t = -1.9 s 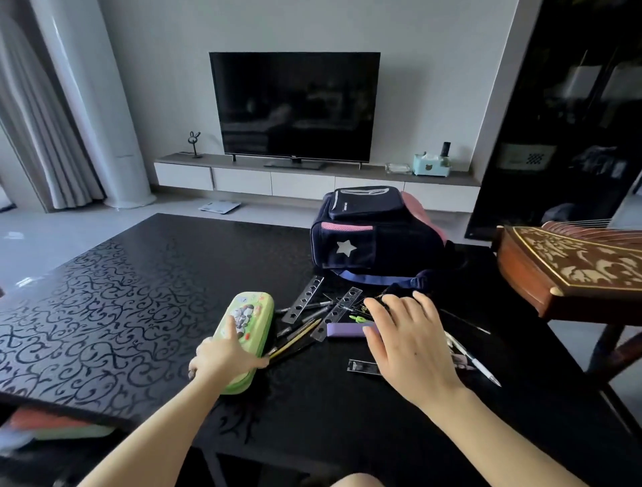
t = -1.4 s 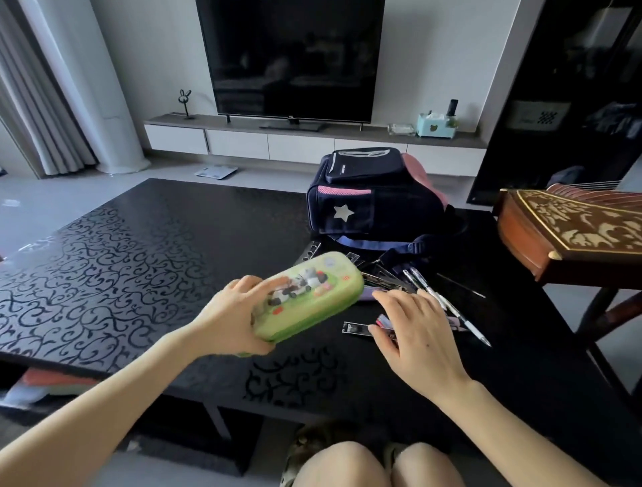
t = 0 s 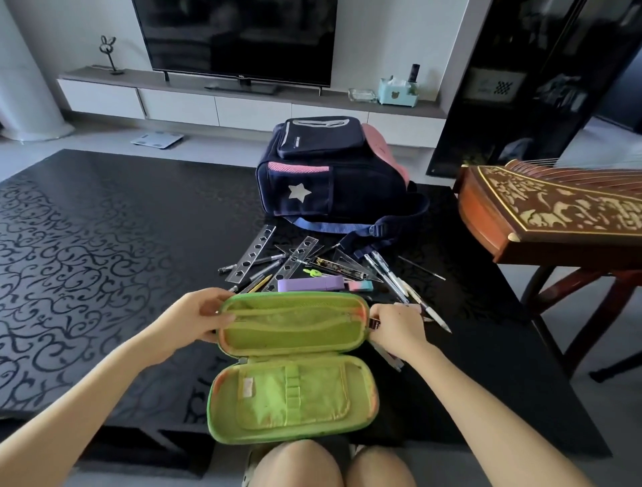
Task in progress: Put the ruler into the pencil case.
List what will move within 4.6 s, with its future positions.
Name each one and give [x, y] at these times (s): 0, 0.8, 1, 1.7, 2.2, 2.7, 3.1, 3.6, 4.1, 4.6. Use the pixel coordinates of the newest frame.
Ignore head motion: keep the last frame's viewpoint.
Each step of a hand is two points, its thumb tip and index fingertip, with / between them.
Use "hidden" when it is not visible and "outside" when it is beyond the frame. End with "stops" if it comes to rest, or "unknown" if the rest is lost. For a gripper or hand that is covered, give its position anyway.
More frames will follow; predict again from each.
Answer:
green pencil case: [293, 363] [310, 360] [310, 360] [310, 360] [310, 360] [310, 360] [310, 360] [310, 360] [310, 360] [310, 354]
pencil lead box with black label: hidden [364, 300] [341, 300] [321, 318] stops
clear stencil ruler: [251, 253] [251, 253] [251, 253] [253, 246] [277, 234] [379, 245] [365, 271] [356, 241] [373, 284] [342, 344]
clear stencil ruler: [292, 264] [292, 264] [292, 264] [292, 264] [292, 264] [292, 264] [294, 264] [313, 232] [364, 281] [336, 337]
left hand: [236, 321]/[244, 301] [282, 319]/[286, 305] [292, 314]/[288, 305] [248, 271]/[241, 272] [258, 262]/[257, 255] [284, 263]/[272, 268] [287, 264]/[281, 262] [315, 237]/[310, 239] [324, 356]/[319, 336] [287, 363]/[282, 373]
right hand: [360, 324]/[372, 328] [394, 310]/[394, 313] [364, 301]/[359, 297] [327, 301]/[322, 299] [316, 273]/[314, 248] [376, 239]/[378, 250] [351, 268]/[358, 269] [346, 230]/[346, 229] [360, 273]/[362, 281] [357, 360]/[367, 363]

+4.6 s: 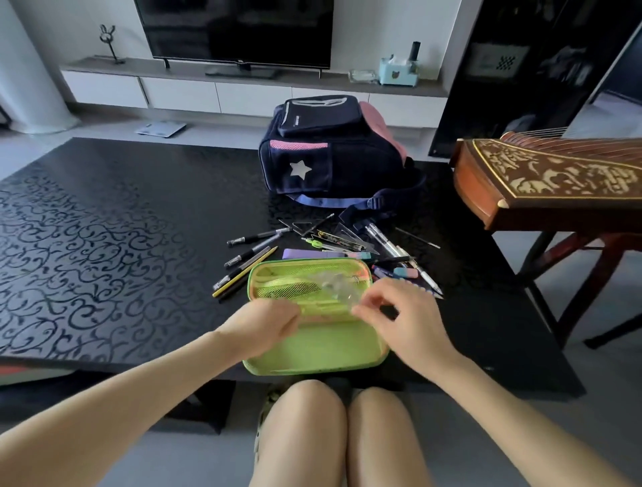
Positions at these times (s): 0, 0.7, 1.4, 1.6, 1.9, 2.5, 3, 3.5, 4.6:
clear stencil ruler: [338, 288] [289, 345] hidden hidden hidden hidden hidden hidden hidden
clear stencil ruler: [334, 288] [288, 350] hidden hidden hidden hidden hidden hidden hidden
clear plastic set square: [350, 234] [350, 234] [350, 234] [346, 233] [345, 237] [361, 226] [362, 228] [365, 294] hidden
clear plastic set square: hidden hidden [303, 228] [303, 228] [310, 225] [316, 223] [311, 241] [297, 237] [297, 237]
left hand: [291, 317]/[288, 326] [299, 296]/[286, 309] [289, 223]/[291, 222] [288, 221]/[294, 217] [302, 233]/[302, 217] [311, 231]/[299, 222] [320, 229]/[313, 227] [314, 351]/[309, 334] [283, 262]/[280, 272]
right hand: [352, 304]/[361, 307] [327, 347]/[323, 350] [356, 233]/[361, 230] [347, 234]/[354, 231] [343, 244]/[354, 233] [355, 224]/[361, 224] [360, 227]/[365, 228] [361, 287]/[368, 287] [320, 228]/[316, 227]

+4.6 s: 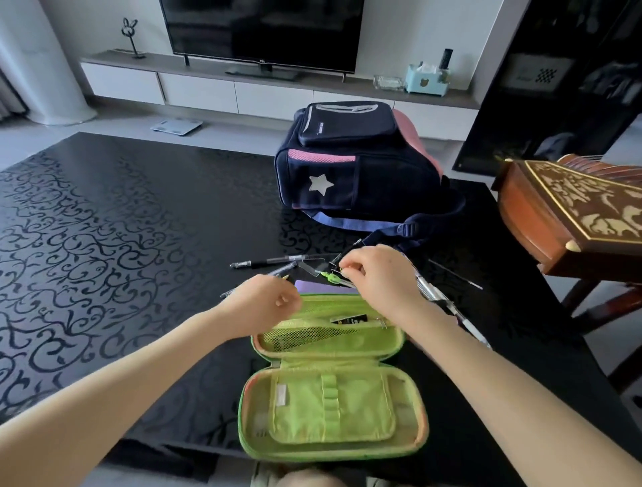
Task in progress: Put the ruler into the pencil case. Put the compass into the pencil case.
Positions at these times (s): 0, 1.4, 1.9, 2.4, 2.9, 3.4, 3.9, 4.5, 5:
clear plastic set square: [311, 267] [325, 228] [382, 345] [341, 434] [334, 421] hidden hidden hidden hidden
left hand: [295, 303]/[291, 314] [286, 265]/[287, 260] [313, 430]/[324, 374] [308, 350]/[287, 367] [315, 354]/[295, 375] [307, 321]/[310, 305] [311, 320]/[312, 304] [307, 333]/[311, 331] [292, 336]/[301, 337]
right hand: [344, 263]/[339, 262] [331, 233]/[330, 225] [385, 353]/[382, 339] [377, 394]/[363, 386] [364, 421]/[361, 414] [387, 285]/[384, 286] [347, 270]/[354, 272] [353, 248]/[356, 251] [330, 287]/[328, 300]

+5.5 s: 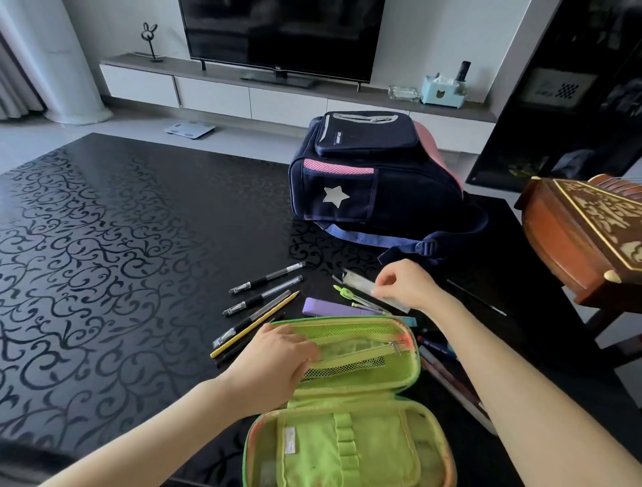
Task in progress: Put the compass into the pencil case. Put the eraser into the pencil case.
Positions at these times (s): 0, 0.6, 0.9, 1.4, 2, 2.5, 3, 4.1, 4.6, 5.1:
green pencil case: [346, 400] [346, 402] [346, 403] [346, 404] [343, 401] [341, 400] [338, 395] [342, 400] [341, 396] [335, 408]
pencil lead box with black and gold label: [375, 291] [338, 366] [339, 374] [339, 374] hidden hidden hidden hidden hidden hidden
green drawing compass: [356, 298] [356, 298] [352, 297] [360, 292] [338, 343] [335, 347] hidden hidden hidden hidden
thin pen refill: [476, 297] [476, 297] [476, 297] [476, 297] [476, 297] [476, 297] [469, 293] [330, 349] hidden hidden
left hand: [309, 360]/[321, 364] [297, 378]/[307, 363] [300, 354]/[311, 356] [322, 343]/[303, 334] [299, 331]/[296, 336] [293, 323]/[302, 329] [311, 326]/[307, 332] [321, 326]/[322, 326] [319, 347]/[322, 338] [324, 362]/[324, 360]
right hand: [371, 292]/[375, 292] [332, 343]/[324, 349] [352, 297]/[343, 302] [374, 296]/[381, 309] [356, 352]/[365, 351] [354, 352]/[357, 354] [461, 297]/[460, 295] [373, 345]/[339, 340] [392, 371]/[388, 361] [408, 374]/[403, 385]

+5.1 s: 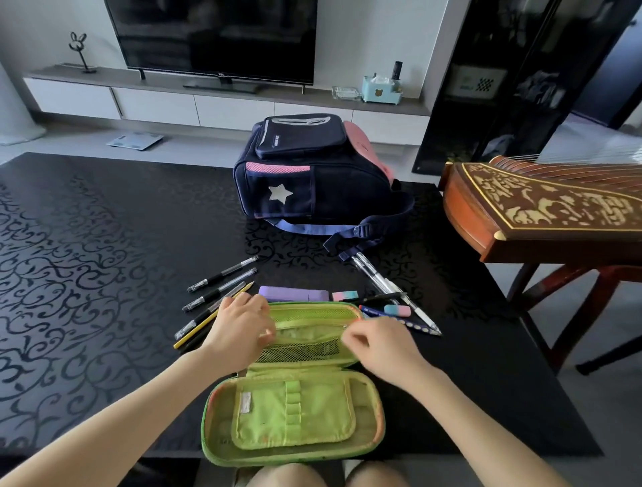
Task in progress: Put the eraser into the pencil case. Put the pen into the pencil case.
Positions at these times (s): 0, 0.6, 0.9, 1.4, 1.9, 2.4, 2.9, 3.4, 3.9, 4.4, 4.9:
long purple eraser case: [294, 294] [292, 284] [312, 298] [310, 322] [287, 312] [285, 311] [285, 311] [285, 311] hidden hidden hidden
black pen: [379, 297] [379, 297] [379, 297] [379, 297] [379, 297] [379, 297] [379, 297] [379, 297] [379, 297] [369, 292] [300, 374]
left hand: [276, 335]/[277, 334] [249, 322]/[259, 330] [279, 321]/[270, 312] [267, 315]/[268, 317] [274, 307]/[274, 314] [290, 332]/[288, 330] [304, 317]/[303, 310] [337, 330]/[341, 329] [260, 307]/[256, 322] [241, 327]/[244, 329] [265, 373]/[270, 363]
right hand: [345, 332]/[343, 343] [310, 286]/[317, 284] [343, 308]/[345, 300] [361, 324]/[359, 334] [323, 333]/[317, 334] [350, 332]/[348, 320] [352, 314]/[351, 318] [354, 315]/[346, 322] [359, 313]/[359, 314] [390, 289]/[392, 288] [333, 364]/[326, 360]

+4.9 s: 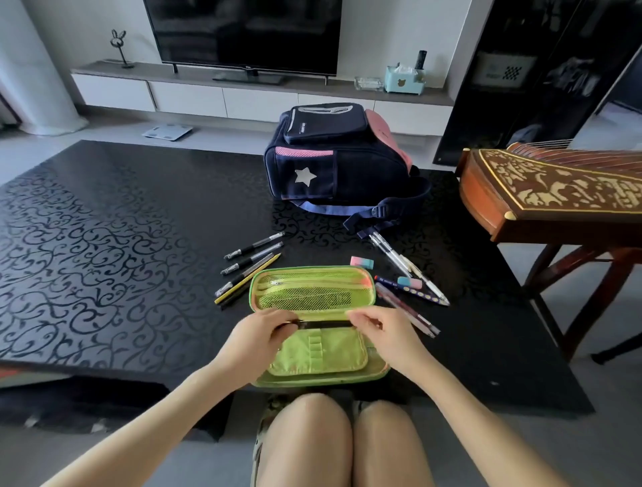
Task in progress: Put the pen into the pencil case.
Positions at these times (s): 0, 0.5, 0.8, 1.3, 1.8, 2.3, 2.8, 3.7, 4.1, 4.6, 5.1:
black pen: [323, 323] [271, 330] [272, 330] [323, 329] [313, 326] stops
translucent gray pen: [409, 316] [409, 316] [409, 316] [409, 316] [400, 308] [328, 327] [285, 335] [302, 336] stops
left hand: [294, 320]/[297, 315] [242, 334]/[249, 327] [248, 333]/[255, 327] [304, 333]/[304, 325] [286, 313]/[289, 312] [314, 323]/[312, 320] [257, 335]/[261, 336] [274, 361]/[278, 354] [284, 334]/[283, 338] [294, 335]/[294, 311] [290, 329]/[289, 323]
right hand: [351, 316]/[345, 315] [358, 325]/[354, 335] [358, 325]/[354, 334] [344, 334]/[350, 328] [410, 319]/[418, 317] [353, 328]/[355, 329] [358, 326]/[355, 336] [340, 338]/[342, 337] [336, 338]/[337, 328] [334, 339]/[343, 335] [353, 345]/[348, 337]

